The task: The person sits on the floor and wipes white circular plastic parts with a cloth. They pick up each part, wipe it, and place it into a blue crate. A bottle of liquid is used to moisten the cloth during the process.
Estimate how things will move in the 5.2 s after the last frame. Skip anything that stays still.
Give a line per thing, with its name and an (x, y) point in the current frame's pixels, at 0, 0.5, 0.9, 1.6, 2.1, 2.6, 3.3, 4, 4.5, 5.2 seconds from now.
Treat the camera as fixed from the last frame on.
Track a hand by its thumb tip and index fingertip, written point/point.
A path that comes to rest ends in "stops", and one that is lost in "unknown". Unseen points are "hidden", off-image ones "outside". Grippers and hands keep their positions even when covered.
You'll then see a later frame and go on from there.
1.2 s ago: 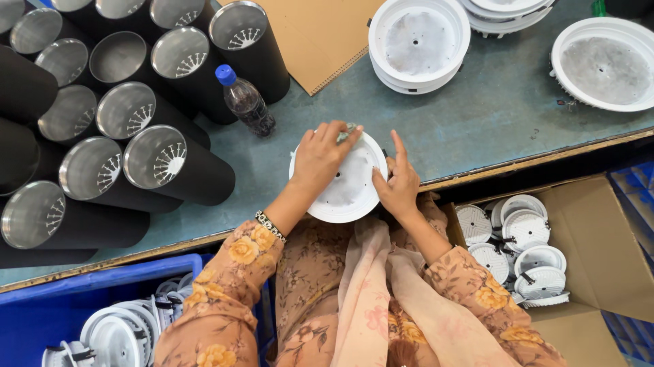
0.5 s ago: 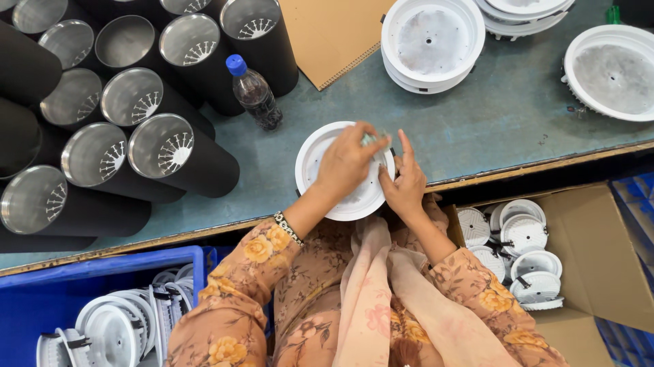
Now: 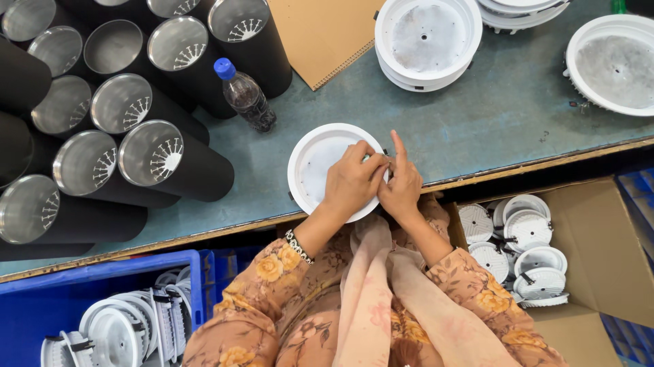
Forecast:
white circular plastic part: (337, 173) (335, 171) (342, 170) (342, 170) (340, 170) (340, 170) (340, 170) (338, 169) (337, 171) (335, 139)
small pale green cloth: (384, 161) hidden hidden hidden hidden hidden hidden hidden (300, 219) (289, 190)
left hand: (379, 152)/(377, 148) (373, 143)/(370, 141) (381, 150)/(382, 146) (383, 152)/(382, 151) (376, 140)/(373, 142) (382, 149)/(382, 149) (380, 150)/(374, 150) (322, 124)/(317, 125) (314, 210)/(310, 208) (293, 164)/(291, 160)
right hand: (374, 165)/(397, 130) (371, 166)/(398, 129) (375, 164)/(403, 132) (378, 167)/(403, 132) (378, 166)/(403, 132) (377, 167)/(403, 132) (378, 166)/(402, 130) (377, 166)/(398, 129) (374, 168)/(392, 133) (384, 152)/(378, 139)

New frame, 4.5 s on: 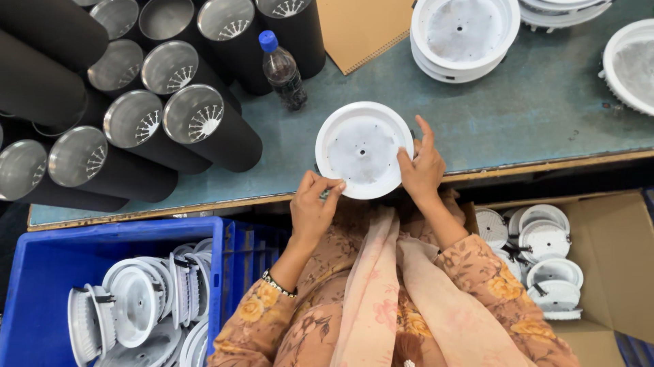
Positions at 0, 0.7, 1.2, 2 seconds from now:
white circular plastic part: (364, 150) (364, 119) stops
small pale green cloth: (325, 193) (315, 165) (311, 165) (303, 161)
left hand: (339, 184)/(335, 183) (321, 139)/(319, 137) (319, 136)/(316, 134) (310, 132)/(307, 131)
right hand: (400, 151)/(421, 116) (412, 136)/(406, 123) (444, 166)/(434, 158) (406, 226)/(407, 236)

